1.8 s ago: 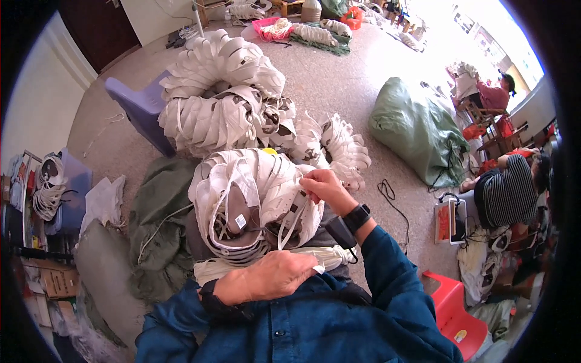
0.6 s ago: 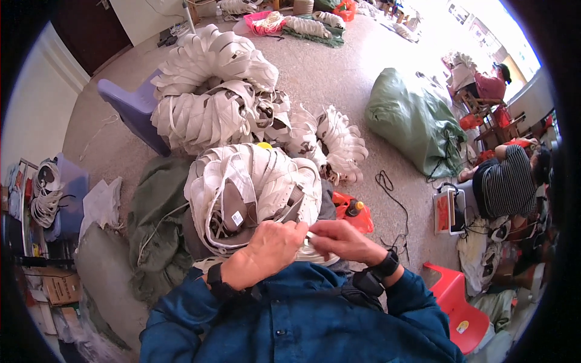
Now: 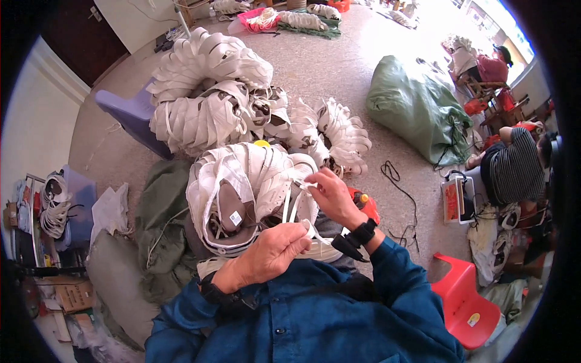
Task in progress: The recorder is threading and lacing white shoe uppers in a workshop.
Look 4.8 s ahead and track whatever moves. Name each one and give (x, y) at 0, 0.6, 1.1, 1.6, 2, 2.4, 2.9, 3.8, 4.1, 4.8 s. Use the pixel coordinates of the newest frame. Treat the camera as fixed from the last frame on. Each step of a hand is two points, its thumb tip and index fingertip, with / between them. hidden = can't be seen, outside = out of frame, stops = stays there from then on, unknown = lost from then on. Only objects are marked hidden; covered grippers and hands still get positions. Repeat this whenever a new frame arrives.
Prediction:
white flat shoelace: (292, 207) (289, 206) (289, 204) (289, 227) (284, 220) (287, 218) (287, 220) (282, 247) (280, 249) (269, 253)
left hand: (309, 243)/(304, 243) (309, 246)/(298, 250) (303, 243)/(296, 243) (282, 274)/(280, 292) (285, 264)/(290, 271) (288, 263)/(289, 270) (291, 263)/(288, 277) (263, 330)/(283, 329) (267, 327)/(272, 332) (256, 319)/(260, 324)
right hand: (311, 188)/(309, 181) (287, 170)/(289, 170) (310, 156)/(315, 155) (306, 159)/(310, 158) (306, 182)/(307, 179) (312, 187)/(315, 187) (309, 187)/(310, 186) (293, 158)/(304, 154) (295, 158)/(306, 153) (295, 217)/(307, 189)

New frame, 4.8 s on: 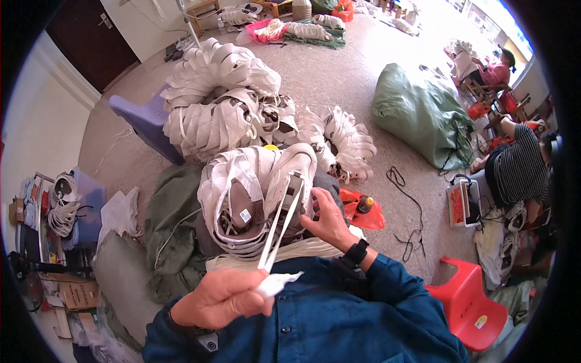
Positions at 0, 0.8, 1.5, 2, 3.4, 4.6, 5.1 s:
white flat shoelace: (277, 236) (287, 225) (278, 200) (269, 213) (272, 215) stops
white shoe upper: (292, 183) (280, 171) (285, 167) stops
left hand: (264, 297)/(267, 308) (290, 310)/(286, 320) (268, 220)/(270, 228) (255, 220)/(246, 225) (259, 212)/(253, 215) stops
right hand: (301, 216)/(313, 189) (301, 217)/(304, 189) (317, 186)/(320, 172) (310, 177)/(311, 172) (308, 177)/(311, 172) (331, 162)/(312, 156) (425, 362)/(303, 350)

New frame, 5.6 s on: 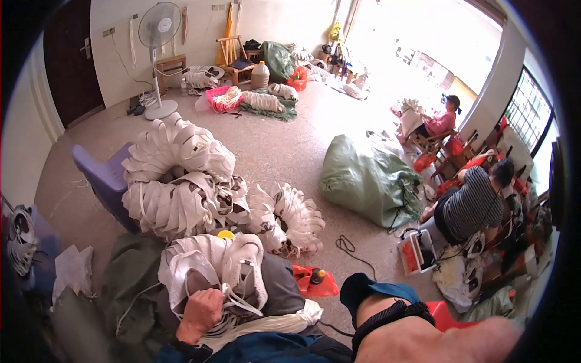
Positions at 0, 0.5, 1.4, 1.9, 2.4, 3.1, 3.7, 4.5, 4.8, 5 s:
white flat shoelace: (236, 298) (230, 296) (238, 297) (243, 298) (253, 300) (245, 299) (236, 312) (235, 313) (242, 320) (261, 317)
white shoe upper: (245, 268) (245, 268) (245, 268) (246, 265) (259, 261) (259, 261) (248, 269) (246, 277) (240, 279) (240, 279)
left hand: (223, 300)/(219, 301) (220, 295)/(215, 297) (224, 293)/(220, 294) (225, 295)/(220, 298) (234, 300)/(231, 297) (229, 300)/(226, 294) (232, 346)/outside (188, 345)/outside outside outside
right hand: outside outside (242, 346)/(203, 351) (255, 268)/(258, 253) (371, 245)/(373, 236) (372, 215)/(368, 201) (263, 286)/(266, 266) (271, 297)/(271, 281) (267, 286)/(256, 286) (253, 273)/(243, 274)

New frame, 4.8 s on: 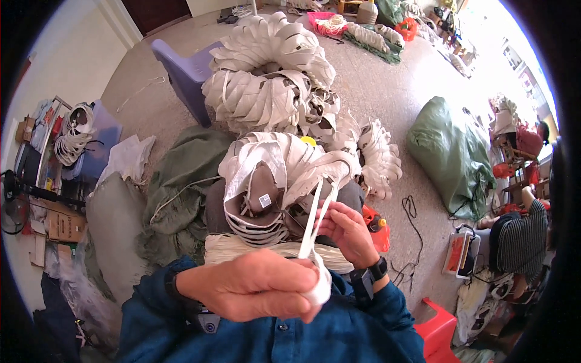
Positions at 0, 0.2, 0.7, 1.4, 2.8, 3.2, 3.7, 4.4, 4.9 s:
white flat shoelace: (313, 227) (319, 238) (324, 220) (322, 212) (353, 200) (323, 182) (324, 183) (331, 186) (329, 182)
left hand: (312, 310)/(297, 320) (324, 327)/(314, 332) (321, 200)/(316, 195) (319, 190)/(322, 193) (300, 167)/(292, 179) (207, 110)/(217, 118) (329, 209)/(325, 199) (331, 206)/(331, 192) (331, 209)/(332, 191)
right hand: (335, 208)/(322, 204) (326, 189)/(314, 187) (333, 210)/(326, 210) (324, 216)/(317, 221) (421, 232)/(417, 246) (441, 268)/(435, 273) (398, 226)/(393, 221) (341, 197)/(339, 199) (343, 196)/(345, 196)

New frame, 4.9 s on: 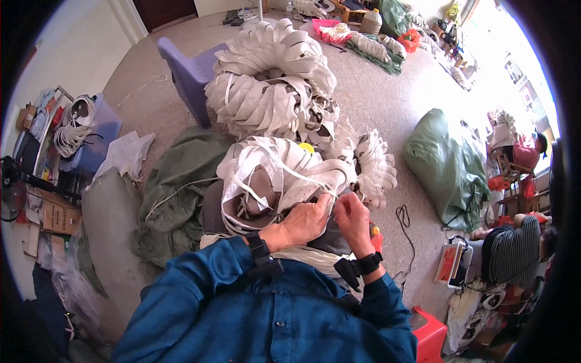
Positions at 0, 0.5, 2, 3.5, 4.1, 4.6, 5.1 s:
white flat shoelace: (325, 189) (324, 190) (326, 195) (330, 205) (326, 196) (304, 204) (313, 202)
left hand: (326, 215)/(327, 197) (326, 204)/(330, 199) (320, 188)/(320, 183) (323, 199)/(326, 194) (316, 202)/(316, 198) (215, 216)/(219, 217) (286, 223)/(288, 206)
right hand: (338, 203)/(340, 203) (328, 209)/(336, 205) (328, 207)/(334, 209) (332, 205)/(326, 215) (329, 208)/(333, 209) (333, 211)/(338, 208) (321, 215)/(329, 206)

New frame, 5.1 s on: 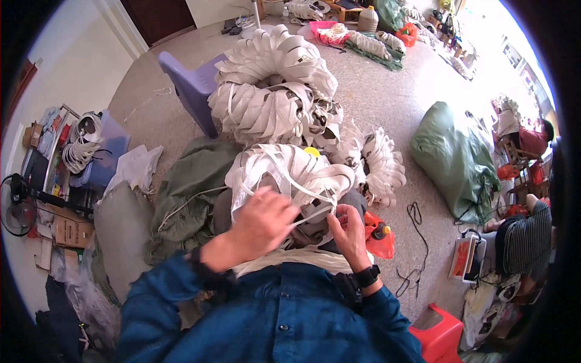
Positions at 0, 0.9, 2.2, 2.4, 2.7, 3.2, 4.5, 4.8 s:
white flat shoelace: (320, 205) (346, 196) (340, 199) (341, 198) (345, 201) (315, 191) (332, 196) (331, 199)
left hand: (293, 228)/(294, 211) (303, 194)/(312, 186) (325, 184)/(323, 185) (322, 184)/(321, 184) (327, 193)/(324, 191) (311, 190)/(313, 187) (325, 190)/(328, 188) (320, 200)/(327, 193)
right hand: (329, 217)/(337, 208) (392, 186)/(381, 190) (383, 227)/(384, 221) (381, 226)/(381, 221) (370, 222)/(369, 217) (315, 197)/(321, 196) (341, 206)/(343, 207) (334, 202)/(342, 208)

